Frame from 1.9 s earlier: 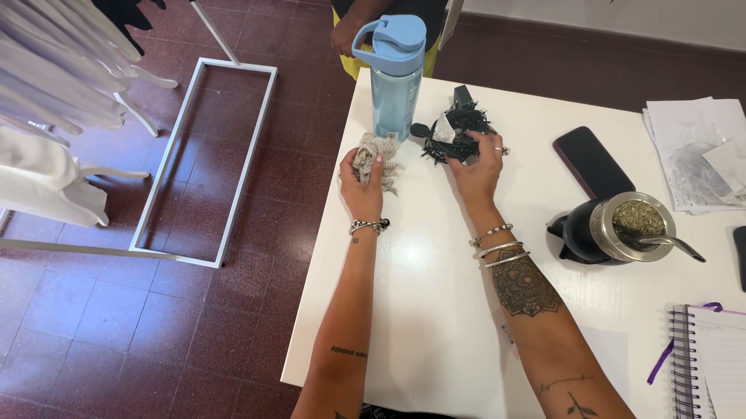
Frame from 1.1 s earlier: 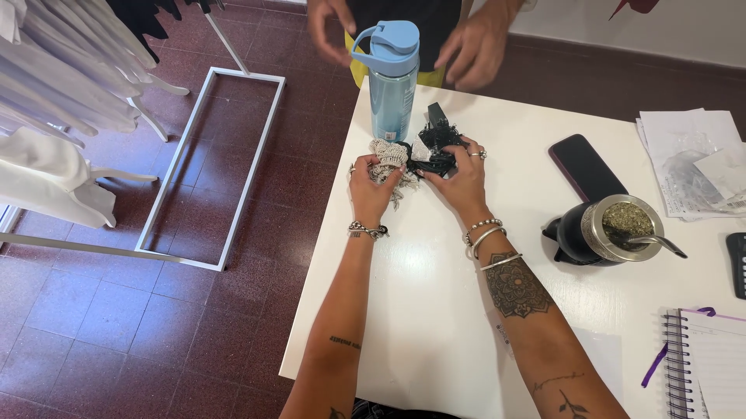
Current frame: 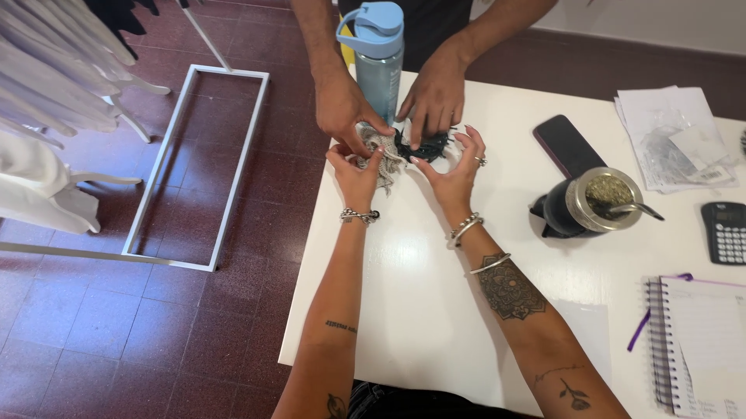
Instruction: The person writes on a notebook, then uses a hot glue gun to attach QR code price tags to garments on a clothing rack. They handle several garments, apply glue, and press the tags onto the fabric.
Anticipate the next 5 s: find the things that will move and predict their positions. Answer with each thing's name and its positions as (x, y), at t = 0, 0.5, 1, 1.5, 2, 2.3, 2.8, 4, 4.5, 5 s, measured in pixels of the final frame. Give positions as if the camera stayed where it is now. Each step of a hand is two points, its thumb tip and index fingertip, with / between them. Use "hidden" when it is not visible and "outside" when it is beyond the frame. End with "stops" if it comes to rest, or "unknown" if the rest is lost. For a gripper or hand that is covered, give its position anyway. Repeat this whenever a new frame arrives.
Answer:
beige fringed fabric bundle: (381, 155) (375, 159) (333, 129) outside outside outside hidden hidden hidden hidden
black fringed fabric bundle: (424, 142) outside outside outside outside outside hidden hidden hidden hidden
black mate cup with metal rim and straw: (591, 203) (591, 203) (591, 203) (591, 203) (591, 203) (591, 203) (591, 203) outside outside outside
left hand: (383, 148)/(344, 147) (381, 151)/(340, 146) (309, 167)/(327, 146) (362, 183)/(366, 176) (371, 184)/(368, 179) (378, 186)/(369, 179) (382, 188)/(374, 184) (393, 193)/(388, 190) stops
right hand: (412, 160)/(454, 138) (435, 252)/(442, 220) (547, 289)/(555, 263) (655, 178)/(728, 158) (644, 152)/(674, 138) (636, 161)/(674, 142) (664, 203)/(695, 165) outside outside (741, 374)/(741, 351)

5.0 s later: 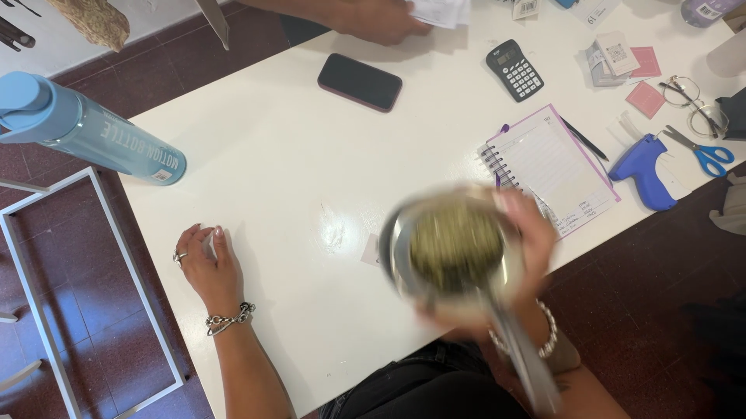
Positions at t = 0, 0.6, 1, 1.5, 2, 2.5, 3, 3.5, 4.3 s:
black mate cup with metal rim and straw: (452, 254) (463, 100) (460, 99) (457, 111) stops
pale pink QR code tag: (372, 249) (372, 249) (372, 249) (372, 249) (386, 258) stops
left hand: (216, 231)/(213, 233) (220, 229)/(213, 234) (218, 229)/(212, 234) (237, 228)/(213, 222) (238, 231)/(214, 223) (237, 231)/(214, 224) (240, 234)/(215, 225) stops
right hand: (480, 226)/(478, 203) (441, 117)/(499, 63) (445, 126)/(512, 78) (435, 241)/(451, 218) (384, 277)/(398, 240) (389, 276)/(412, 237) (392, 279)/(409, 244) (389, 275)/(401, 243) (397, 268)/(406, 246)

